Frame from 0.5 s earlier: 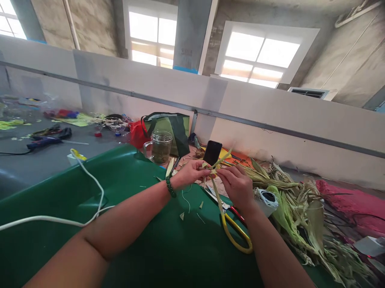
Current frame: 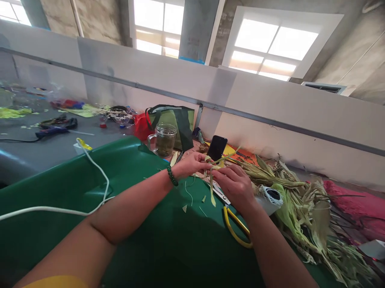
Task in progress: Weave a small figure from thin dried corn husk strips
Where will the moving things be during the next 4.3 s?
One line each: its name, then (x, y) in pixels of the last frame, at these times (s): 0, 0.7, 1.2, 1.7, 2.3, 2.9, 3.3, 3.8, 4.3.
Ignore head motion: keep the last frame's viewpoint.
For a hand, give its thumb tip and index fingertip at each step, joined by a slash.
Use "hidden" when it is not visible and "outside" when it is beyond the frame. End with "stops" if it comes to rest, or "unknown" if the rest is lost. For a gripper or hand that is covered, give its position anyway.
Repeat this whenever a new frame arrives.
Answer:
small woven figure of pale corn husk strips: (212, 166) (218, 166) (217, 168) (213, 165) (216, 167) (221, 184) (217, 173) (218, 169) (217, 167)
left hand: (217, 168)/(214, 165) (224, 173)/(216, 173) (222, 172)/(216, 173) (219, 167)/(216, 166) (213, 174)/(219, 160) (214, 192)/(211, 196) (223, 184)/(210, 187) (227, 179)/(225, 182) (225, 177)/(218, 178)
right hand: (215, 175)/(209, 175) (214, 170)/(217, 175) (226, 168)/(224, 167) (218, 173)/(216, 177) (219, 171)/(219, 169) (231, 164)/(230, 167) (220, 174)/(222, 177) (233, 161)/(235, 163) (225, 166)/(226, 170)

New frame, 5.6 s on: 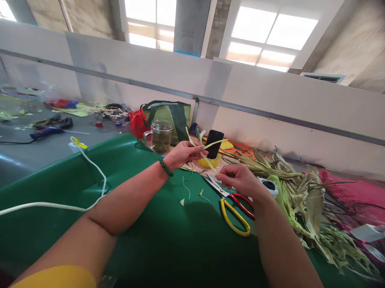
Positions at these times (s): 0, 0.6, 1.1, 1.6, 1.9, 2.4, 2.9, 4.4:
small woven figure of pale corn husk strips: (202, 150) (206, 156) (212, 163) (214, 166) (214, 166) (212, 167) (213, 167) (204, 157)
left hand: (208, 146)/(203, 150) (215, 160)/(211, 160) (220, 174)/(214, 176) (217, 173)/(211, 180) (215, 177)/(217, 179) (221, 170)/(219, 183) (220, 174)/(214, 177) (213, 155)/(208, 160)
right hand: (214, 176)/(221, 186) (224, 155)/(223, 162) (215, 161)/(216, 167) (213, 164)/(218, 172) (212, 166)/(216, 175) (221, 160)/(216, 163) (215, 170)/(218, 176) unknown

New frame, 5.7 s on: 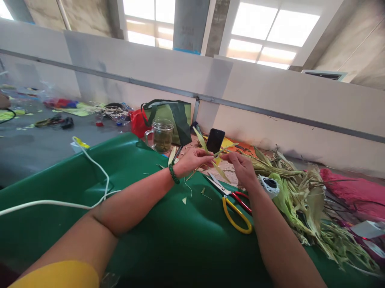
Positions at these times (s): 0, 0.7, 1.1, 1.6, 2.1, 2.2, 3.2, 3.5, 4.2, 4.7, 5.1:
small woven figure of pale corn husk strips: (211, 157) (209, 155) (207, 154) (205, 147) (208, 156) (208, 157) (212, 156) (209, 154) (214, 159) (208, 155) (214, 159)
left hand: (218, 159)/(214, 159) (216, 161)/(215, 155) (209, 156)/(212, 155) (200, 150)/(204, 146) (214, 157)/(215, 160) (212, 156)/(214, 161) (218, 157)/(218, 159) (216, 156)/(215, 155) (221, 164)/(220, 162) (211, 156)/(211, 154) (213, 163)/(215, 165)
right hand: (222, 154)/(217, 161) (224, 159)/(223, 162) (231, 152)/(229, 162) (210, 165)/(209, 165) (216, 164)/(211, 165) (216, 165)/(210, 166) (218, 163)/(210, 163) (210, 167)/(202, 166) (216, 159)/(216, 163) (213, 166)/(211, 164) (210, 162)/(213, 167)

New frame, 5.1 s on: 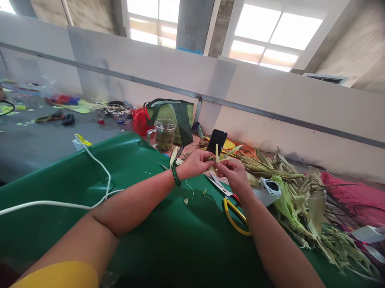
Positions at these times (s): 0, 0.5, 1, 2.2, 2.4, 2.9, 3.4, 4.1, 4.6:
small woven figure of pale corn husk strips: (217, 160) (217, 160) (217, 162) (214, 162) (216, 163) (221, 178) (221, 177) (216, 164) (214, 156)
right hand: (214, 163)/(216, 168) (219, 160)/(219, 162) (219, 166)/(217, 165) (215, 164)/(216, 162) (216, 166)/(217, 169) (226, 158)/(228, 162) (230, 155)/(232, 163) (226, 160)/(229, 158) (237, 151)/(235, 155)

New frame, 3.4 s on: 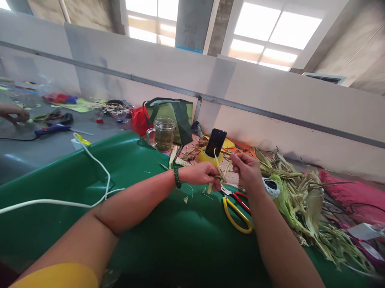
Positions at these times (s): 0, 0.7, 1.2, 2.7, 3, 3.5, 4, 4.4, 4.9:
small woven figure of pale corn husk strips: (221, 176) (216, 163) (213, 155) (213, 159) (216, 160) (218, 161) (215, 158) (217, 162) (214, 165)
left hand: (221, 186)/(220, 192) (225, 171)/(220, 175) (221, 160)/(215, 163) (219, 162)/(216, 163) (220, 168)/(218, 170) (224, 170)/(218, 172) (221, 166)/(215, 171) (219, 176)/(215, 179) (224, 160)/(219, 176)
right hand: (230, 154)/(232, 162) (226, 159)/(229, 157) (237, 151)/(235, 154) (217, 164)/(218, 168) (221, 160)/(220, 163) (222, 156)/(222, 167) (219, 158)/(221, 164) (217, 162)/(217, 169) (221, 164)/(220, 168)

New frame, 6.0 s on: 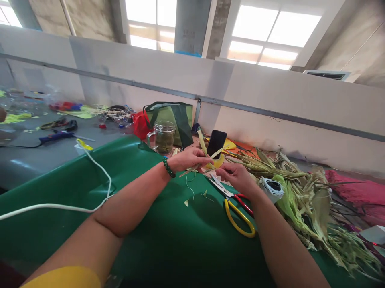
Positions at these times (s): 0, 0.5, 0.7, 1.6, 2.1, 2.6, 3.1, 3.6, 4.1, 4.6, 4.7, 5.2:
small woven figure of pale corn husk strips: (209, 159) (209, 162) (208, 162) (212, 168) (214, 160) (217, 165) (217, 160) (214, 159) (213, 164) (211, 162) (212, 163) (209, 162)
left hand: (218, 161)/(212, 166) (219, 162)/(210, 167) (218, 157)/(213, 167) (221, 156)/(219, 173) (219, 168)/(220, 162) (215, 169)/(216, 168) (216, 165)/(223, 162) (221, 161)/(218, 164) (222, 160)/(218, 169) (221, 153)/(215, 168) (219, 149)/(215, 166) (216, 153)/(213, 165)
right hand: (215, 170)/(219, 179) (217, 170)/(223, 180) (220, 164)/(222, 173) (224, 161)/(223, 168) (239, 150)/(230, 153) (220, 165)/(220, 169) (220, 162)/(218, 170) (241, 151)/(237, 154) (225, 160)/(221, 160) (225, 157)/(219, 166) (218, 165)/(217, 174) (216, 168)/(219, 177)

